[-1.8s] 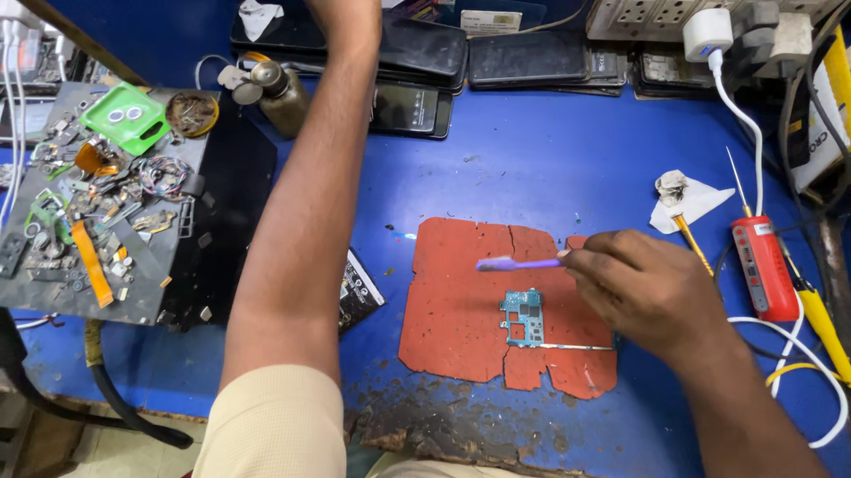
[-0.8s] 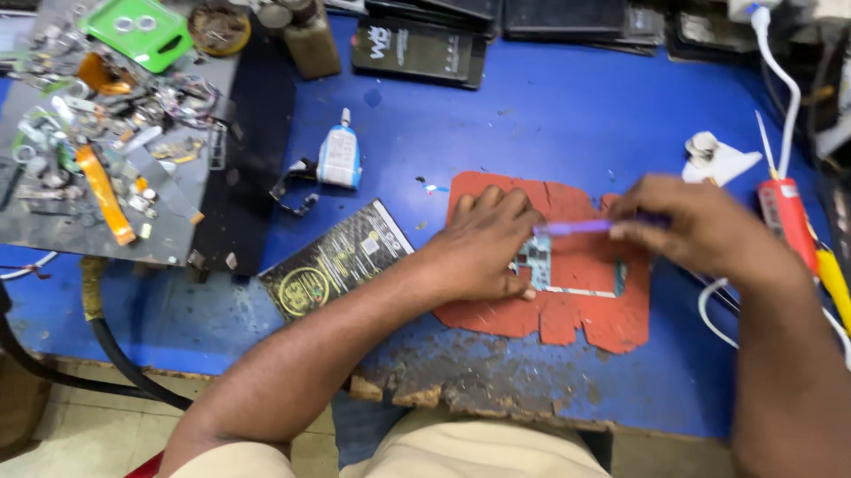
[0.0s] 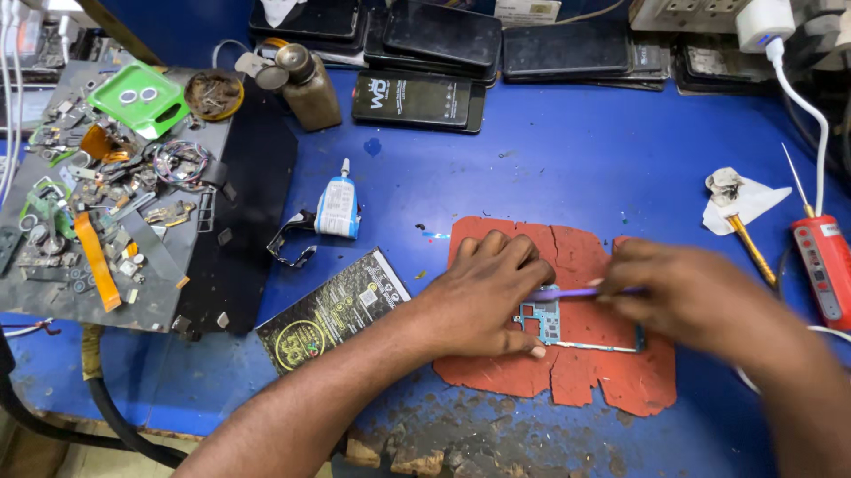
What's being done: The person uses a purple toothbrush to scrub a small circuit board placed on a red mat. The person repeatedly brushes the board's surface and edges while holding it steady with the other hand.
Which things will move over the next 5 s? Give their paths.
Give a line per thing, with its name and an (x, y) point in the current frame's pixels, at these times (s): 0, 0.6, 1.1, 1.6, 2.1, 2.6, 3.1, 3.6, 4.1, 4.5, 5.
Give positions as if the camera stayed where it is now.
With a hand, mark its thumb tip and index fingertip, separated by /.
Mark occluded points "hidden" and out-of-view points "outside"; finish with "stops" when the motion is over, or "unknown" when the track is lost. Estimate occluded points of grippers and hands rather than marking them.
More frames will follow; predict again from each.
purple toothbrush: (590, 292) (591, 290) (580, 293) (567, 292) (600, 293) (561, 290) (608, 290) (561, 298) (603, 293) (592, 292) (604, 290)
right hand: (608, 312)/(597, 287) (613, 310)/(604, 287) (612, 312)/(595, 290) (625, 317)/(606, 302) (621, 310)/(605, 296) (610, 311)/(595, 290) (621, 310)/(605, 296) (615, 312)/(598, 294) (623, 312)/(602, 298) (632, 303)/(610, 290) (624, 297)/(604, 284)

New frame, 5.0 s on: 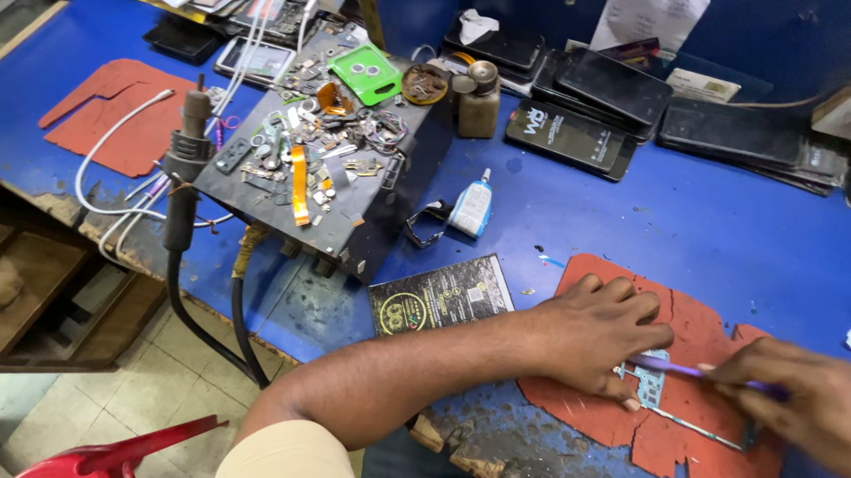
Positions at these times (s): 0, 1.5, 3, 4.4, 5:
purple toothbrush: (698, 373) (654, 363) (716, 379) (681, 372) (690, 370)

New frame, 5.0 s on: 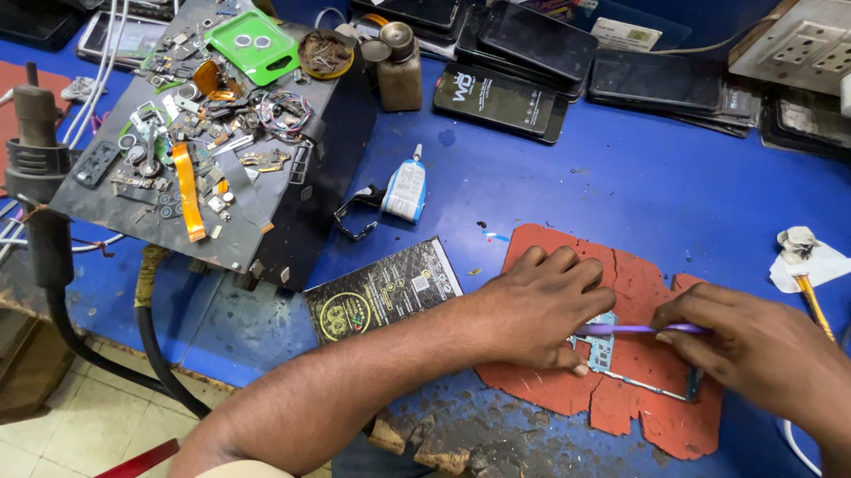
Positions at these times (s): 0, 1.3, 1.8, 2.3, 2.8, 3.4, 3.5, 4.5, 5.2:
purple toothbrush: (638, 328) (657, 329) (630, 329) (644, 332) (637, 327) (652, 327) stops
right hand: (664, 341)/(660, 324) (676, 348)/(668, 332) (671, 353)/(659, 337) (667, 354)/(656, 341) (664, 350)/(658, 334) (666, 348)/(659, 331) (663, 348)/(655, 329) (682, 355)/(669, 338) (676, 351)/(666, 335)

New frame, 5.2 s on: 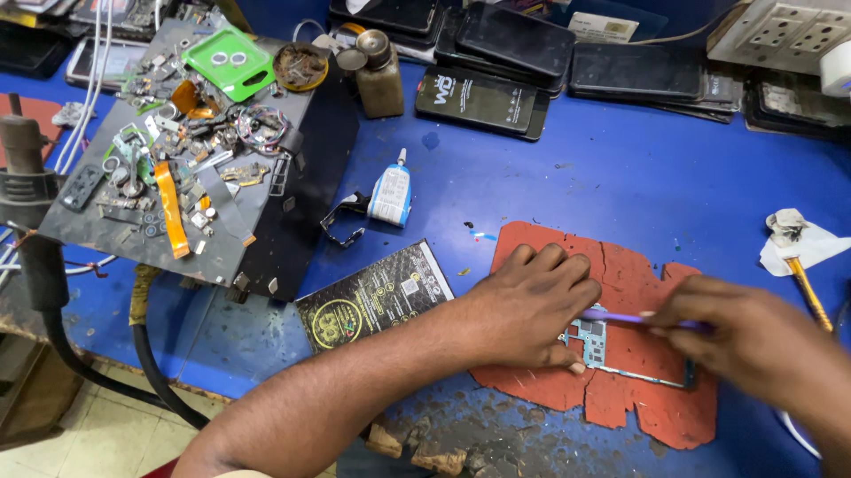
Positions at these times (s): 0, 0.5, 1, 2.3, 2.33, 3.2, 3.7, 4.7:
purple toothbrush: (641, 319) (630, 325) (650, 325) (634, 327) (640, 327) (636, 323) (630, 330) (624, 328)
left hand: (572, 380)/(577, 302) (573, 379)/(577, 302) (572, 380)/(576, 304) (571, 377)/(577, 302) (571, 377)/(576, 303) (571, 377)/(578, 302) (571, 378)/(576, 304) (590, 295)/(579, 263)
right hand: (670, 340)/(660, 324) (665, 349)/(656, 334) (665, 346)/(655, 330) (660, 347)/(649, 330) (660, 348)/(643, 329) (670, 348)/(659, 332) (662, 353)/(649, 335) (651, 347)/(643, 328)

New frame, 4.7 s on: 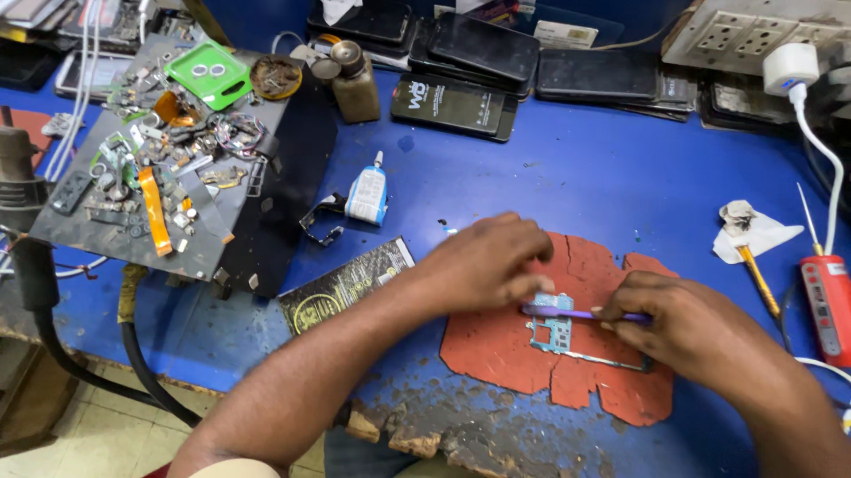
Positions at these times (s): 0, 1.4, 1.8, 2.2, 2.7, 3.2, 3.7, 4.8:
purple toothbrush: (585, 315) (580, 316) (579, 316) (579, 313) (621, 287) (616, 305) (603, 309) (608, 304)
right hand: (609, 331)/(603, 314) (602, 334)/(595, 314) (604, 334)/(596, 315) (601, 330)/(594, 310) (637, 303)/(635, 275) (636, 311)/(639, 295) (625, 324)/(619, 311) (628, 325)/(613, 308)

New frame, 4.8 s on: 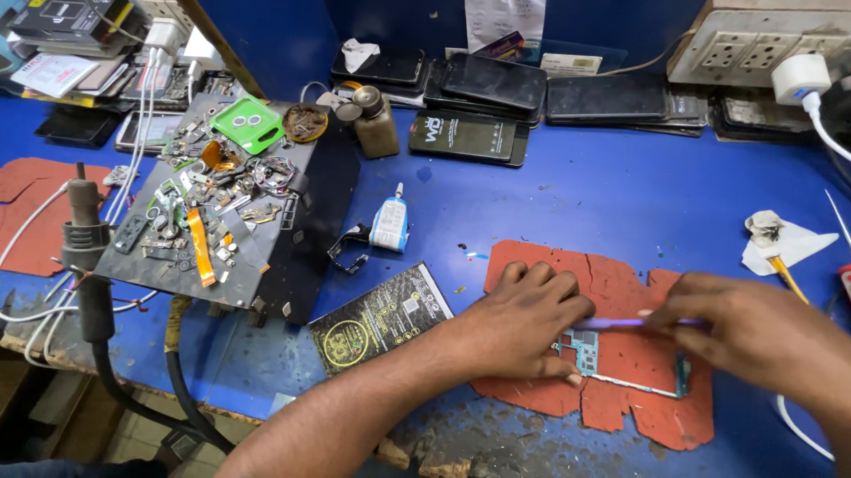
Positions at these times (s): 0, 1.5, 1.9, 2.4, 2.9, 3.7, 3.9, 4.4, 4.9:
purple toothbrush: (636, 323) (604, 332) (623, 333) (600, 333) (596, 335) (605, 334) (607, 335) (605, 336) (599, 339)
white paper slip with handwriting: (505, 23) (505, 23) (505, 23) (505, 23) (510, 6) (459, 51) (451, 47) (452, 43) (504, 1)
left hand: (571, 390)/(580, 315) (569, 385)/(583, 317) (569, 387)/(584, 316) (508, 81)/(502, 61) outside (435, 22)/outside (426, 21)/outside (419, 31)/outside outside
right hand: (659, 343)/(641, 326) (653, 350)/(626, 326) (658, 353)/(635, 334) (633, 352)/(617, 328) (631, 353)/(610, 331) (632, 352)/(615, 328) (631, 354)/(616, 329) (631, 354)/(612, 329) (631, 357)/(610, 334)

